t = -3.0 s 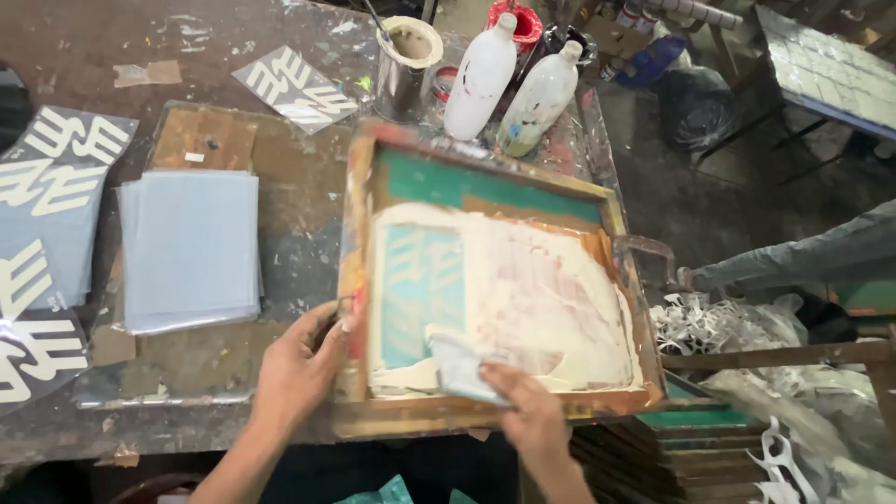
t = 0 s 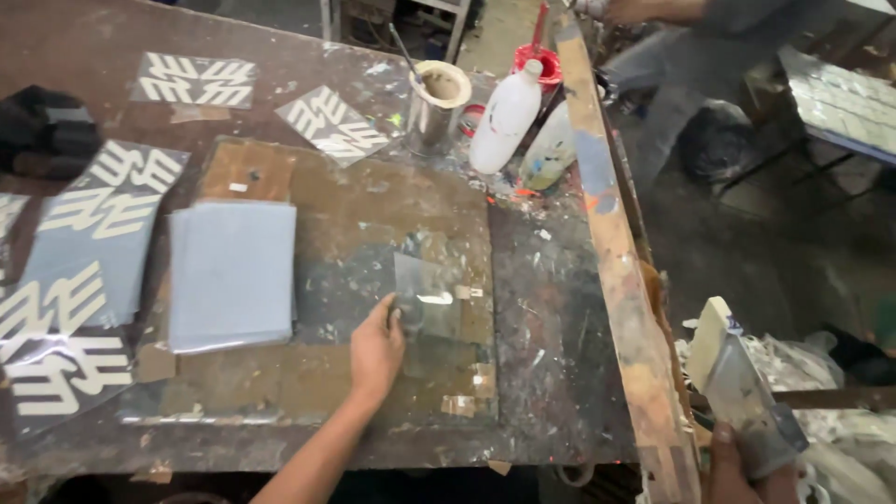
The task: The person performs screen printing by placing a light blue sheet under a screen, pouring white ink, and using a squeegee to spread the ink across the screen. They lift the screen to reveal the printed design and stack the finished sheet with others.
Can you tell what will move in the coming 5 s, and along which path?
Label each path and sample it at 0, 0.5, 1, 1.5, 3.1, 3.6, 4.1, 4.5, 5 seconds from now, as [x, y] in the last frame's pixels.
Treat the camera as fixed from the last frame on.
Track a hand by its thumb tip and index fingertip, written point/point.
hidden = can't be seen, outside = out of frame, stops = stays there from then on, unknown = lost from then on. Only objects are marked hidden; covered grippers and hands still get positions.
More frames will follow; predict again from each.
wooden screen printing frame: [626, 287] [633, 287] [532, 301] [514, 326] hidden hidden [531, 294] [502, 324] [502, 324]
small gray squeegee: [742, 392] [757, 413] [513, 375] [439, 314] hidden hidden hidden [523, 286] [522, 367]
clear plastic print sheet: [426, 295] [442, 327] hidden hidden [425, 342] [34, 131] [7, 71] stops
left hand: [397, 311]/[392, 296] [495, 441]/[481, 374] [388, 339]/[386, 313] [415, 325]/[405, 299] [400, 364]/[392, 365] [63, 176]/[59, 191] [382, 325]/[386, 300] [355, 333]/[361, 315] [364, 340]/[363, 321]
right hand: [720, 474]/[745, 454] [734, 452]/[762, 431] [548, 420]/[537, 381] [467, 347]/[457, 333] unknown

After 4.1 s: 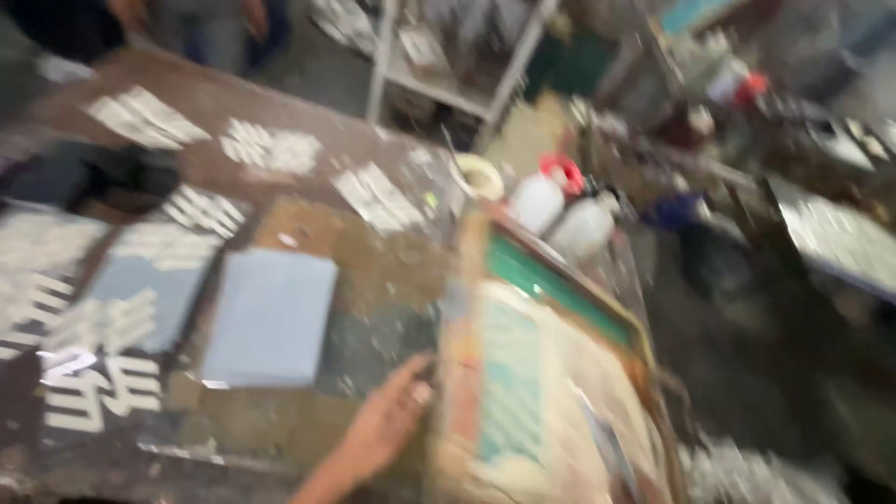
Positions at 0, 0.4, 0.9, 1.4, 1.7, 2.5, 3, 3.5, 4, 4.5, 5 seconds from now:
wooden screen printing frame: [553, 378] [514, 408] stops
small gray squeegee: hidden [548, 369] [543, 451] [482, 485] [521, 460] [619, 464] [576, 422] [616, 477] [648, 412] [629, 426] [635, 451]
metal can of cream ink with stirrer: [473, 189] [473, 189] [473, 189] [473, 189] [473, 189] [473, 189] [473, 189] [473, 189] [473, 189] [475, 200] [526, 236]
left hand: [422, 387]/[425, 364] [387, 394]/[391, 377] [395, 401]/[393, 383] [399, 404]/[396, 384] [396, 398]/[397, 383] [398, 396]/[396, 380] [398, 399]/[396, 379] [404, 436]/[380, 400] [475, 299]/[459, 245] [507, 218]/[484, 168] [547, 277]/[588, 245]

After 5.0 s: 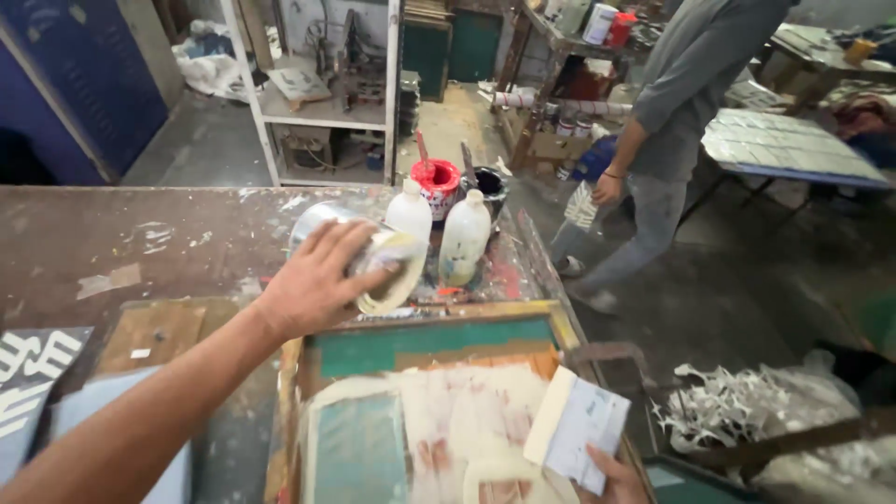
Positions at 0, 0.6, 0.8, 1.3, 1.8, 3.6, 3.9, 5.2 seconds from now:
small gray squeegee: [577, 428] [565, 449] [560, 454] [586, 466] [594, 466] [534, 446] hidden [580, 481]
metal can of cream ink with stirrer: [357, 255] [443, 292] [475, 292] [519, 314] [522, 325] [318, 215] [330, 208] [330, 208]
white plastic bottle: [407, 221] [407, 221] [407, 221] [407, 221] [407, 221] [407, 221] [407, 221] [444, 343]
left hand: [367, 304]/[386, 255] [457, 382]/[517, 401] [488, 390]/[555, 413] [536, 417]/[607, 449] [540, 421]/[609, 444] [346, 222]/[287, 186] [359, 232]/[299, 196] [472, 411]/[504, 393]
right hand: [590, 451]/[584, 429] [565, 490]/[576, 462] [560, 485]/[572, 455] [577, 479]/[588, 445] [585, 486]/[599, 450] [558, 500]/[544, 467] unknown

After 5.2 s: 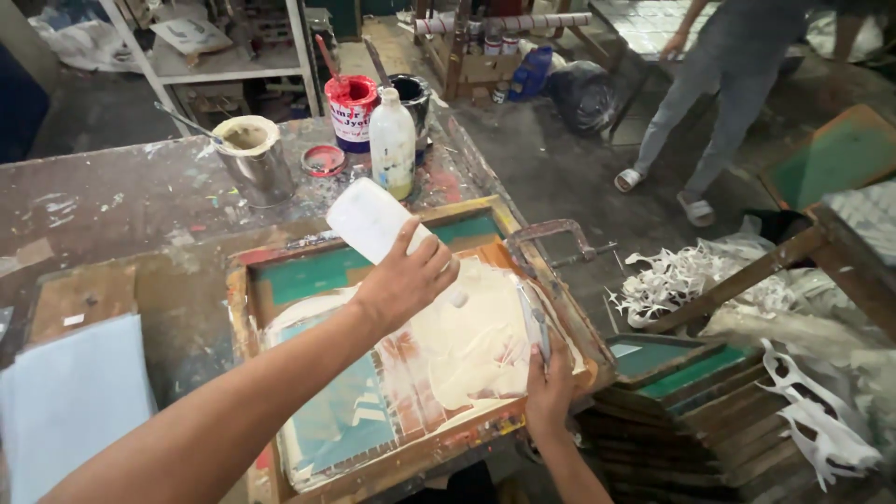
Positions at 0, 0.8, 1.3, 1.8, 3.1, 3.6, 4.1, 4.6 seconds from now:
small gray squeegee: [536, 325] [548, 327] hidden hidden [540, 306] [546, 307] [546, 306] [475, 250]
white plastic bottle: [388, 235] [341, 155] [308, 125] [312, 140] stops
paint-stained bottle of yellowish liquid: [392, 146] [392, 146] [392, 146] [401, 142] [402, 243] [394, 220] [397, 245] [398, 141]
left hand: [427, 285]/[451, 262] [366, 170]/[317, 121] [343, 127]/[274, 96] [412, 146]/[381, 107] [414, 256]/[438, 220] [408, 234]/[435, 205] [411, 266]/[443, 241] [412, 170]/[372, 110]

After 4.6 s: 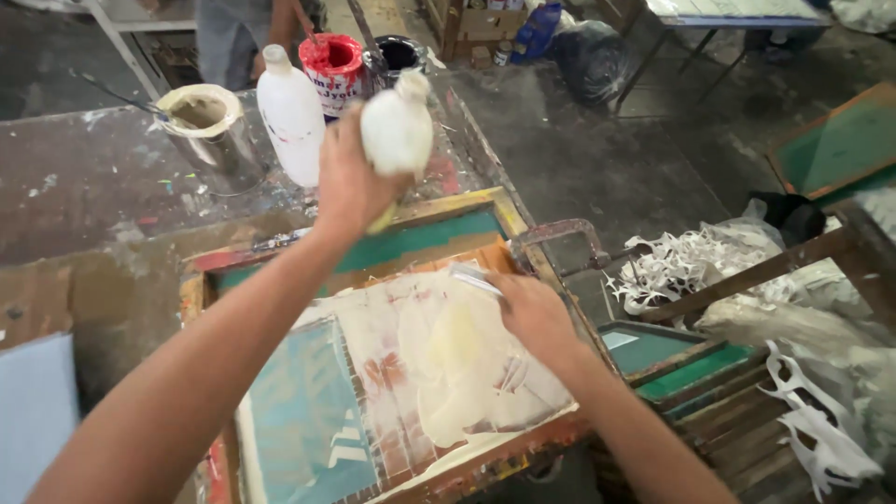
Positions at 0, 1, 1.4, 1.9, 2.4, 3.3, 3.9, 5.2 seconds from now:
small gray squeegee: [477, 280] [497, 362] [470, 350] [442, 335] [440, 300] [445, 388] [428, 347] [476, 356]
paint-stained bottle of yellowish liquid: [393, 143] [369, 142] stops
left hand: [409, 186]/[362, 111] [314, 391]/[252, 334] outside [171, 503]/[169, 474] [188, 496]/[172, 468] [193, 492]/[176, 466] [196, 492]/[177, 466] [203, 477]/[190, 456]
right hand: [505, 310]/[495, 285] [515, 382]/[504, 350] [491, 373]/[485, 346] [461, 353]/[459, 332] [442, 325]/[458, 325] [427, 397]/[441, 374] [420, 358]/[431, 345] [515, 366]/[486, 358]

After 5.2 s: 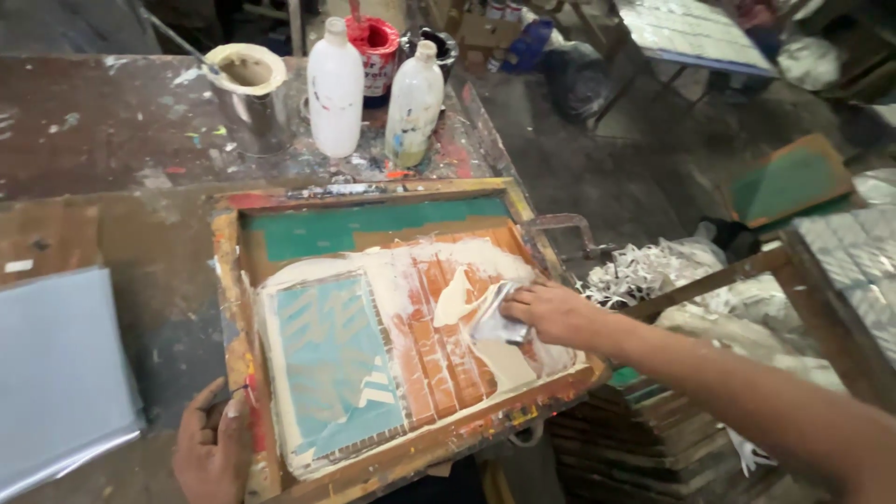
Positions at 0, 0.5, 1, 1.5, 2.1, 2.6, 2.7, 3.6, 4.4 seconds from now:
small gray squeegee: [497, 316] [511, 301] [507, 310] [487, 330] [462, 275] [441, 256] [418, 277] [493, 325] [463, 297]
right hand: [533, 328]/[507, 319] [499, 292]/[501, 323] [488, 305]/[497, 327] [473, 335]/[490, 356] [452, 272]/[457, 303] [436, 271]/[444, 281] [447, 286]/[434, 282] [481, 331]/[491, 302] [455, 308]/[469, 302]

